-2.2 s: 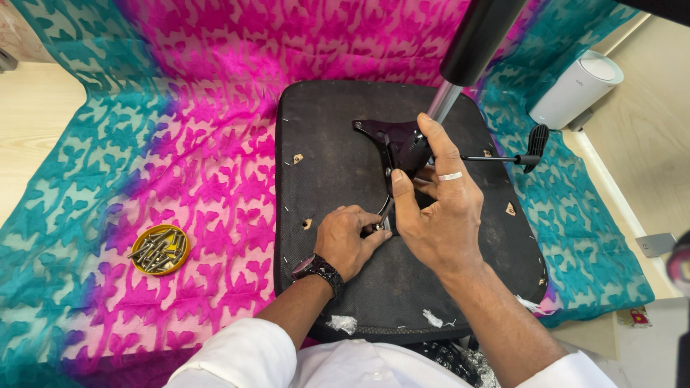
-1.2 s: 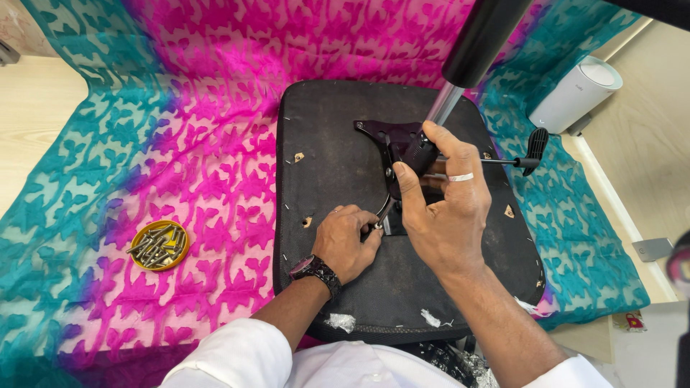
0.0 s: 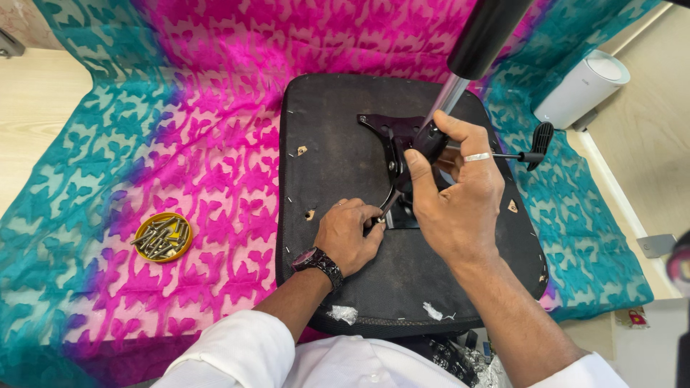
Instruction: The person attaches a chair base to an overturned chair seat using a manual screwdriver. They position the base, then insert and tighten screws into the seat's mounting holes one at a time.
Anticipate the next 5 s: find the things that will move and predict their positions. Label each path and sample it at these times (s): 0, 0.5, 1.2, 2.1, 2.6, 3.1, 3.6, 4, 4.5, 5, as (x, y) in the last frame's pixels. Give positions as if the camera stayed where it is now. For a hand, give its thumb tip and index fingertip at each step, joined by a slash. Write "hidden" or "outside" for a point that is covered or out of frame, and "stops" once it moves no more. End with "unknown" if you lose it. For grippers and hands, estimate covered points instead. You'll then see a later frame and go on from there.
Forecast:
black-handled screwdriver: (426, 149) (426, 155) (429, 161) (406, 163) (411, 158) (420, 151) (413, 153) (424, 150) (423, 156) (421, 158)
right hand: (411, 153)/(439, 119) (404, 154)/(434, 126) (416, 171)/(441, 139) (387, 165)/(410, 136) (387, 154)/(413, 129) (399, 147)/(424, 118) (395, 156)/(418, 128) (408, 156)/(432, 131) (407, 159)/(433, 133) (401, 158)/(428, 136)

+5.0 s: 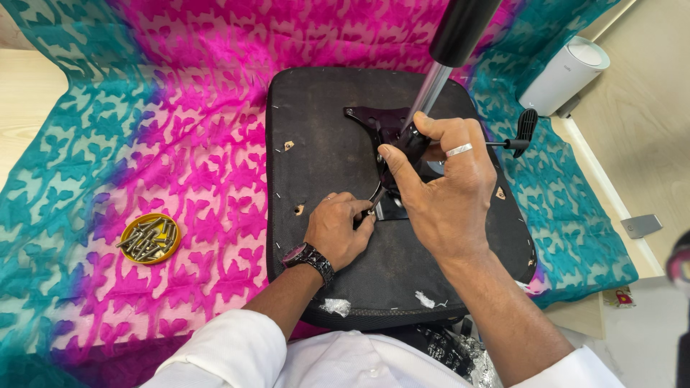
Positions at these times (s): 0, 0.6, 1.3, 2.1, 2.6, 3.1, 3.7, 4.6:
right hand: (389, 147)/(415, 123) (397, 142)/(417, 117) (389, 155)/(413, 111) (382, 150)/(405, 110) (378, 147)/(397, 113) (387, 146)/(411, 121) (395, 155)/(425, 121) (389, 159)/(413, 126)

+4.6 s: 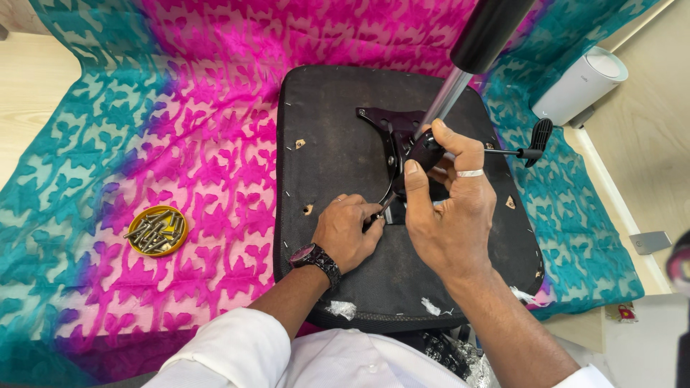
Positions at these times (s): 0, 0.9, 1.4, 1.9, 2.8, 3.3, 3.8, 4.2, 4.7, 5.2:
right hand: (406, 163)/(433, 130) (397, 154)/(423, 125) (406, 149)/(433, 122) (417, 156)/(446, 129) (417, 155)/(445, 128) (409, 156)/(446, 126) (410, 158)/(444, 127) (417, 154)/(449, 128) (421, 154)/(448, 123) (419, 154)/(444, 127)

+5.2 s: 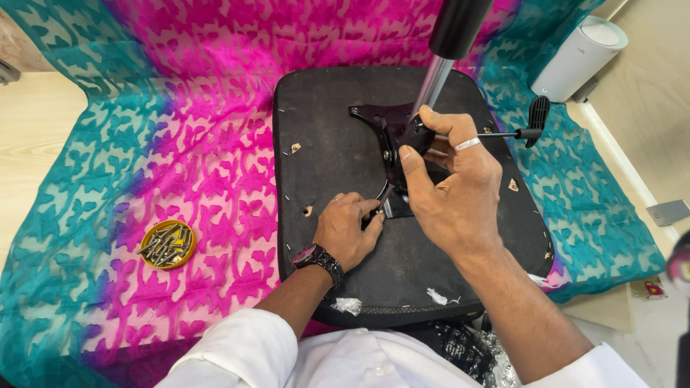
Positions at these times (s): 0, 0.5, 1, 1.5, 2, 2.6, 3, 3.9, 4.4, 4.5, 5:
black-handled screwdriver: (415, 140) (410, 143) (409, 141) (405, 139) (408, 141) (405, 148) (410, 151) (409, 143) (413, 152) (416, 156) (415, 148)
right hand: (401, 148)/(421, 118) (386, 145)/(413, 119) (388, 146)/(411, 118) (388, 148)/(410, 115) (394, 148)/(412, 122) (385, 149)/(411, 127) (392, 147)/(414, 128) (402, 149)/(415, 126) (397, 154)/(419, 130) (396, 153)/(422, 132) (401, 155)/(422, 129)

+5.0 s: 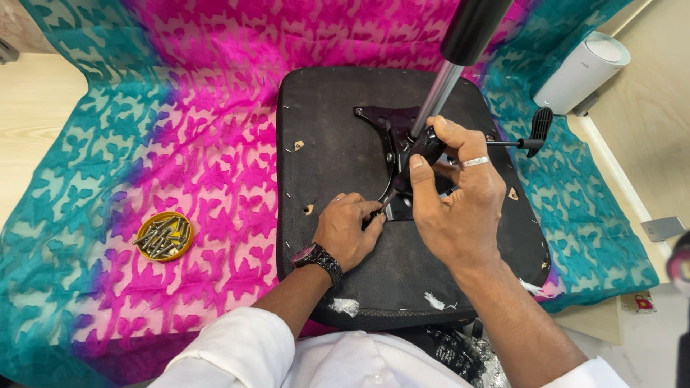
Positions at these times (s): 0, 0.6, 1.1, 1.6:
black-handled screwdriver: (425, 150) (412, 146) (403, 143) (404, 150)
right hand: (410, 156)/(433, 131) (393, 147)/(415, 124) (384, 148)/(402, 124) (385, 150)/(409, 131)

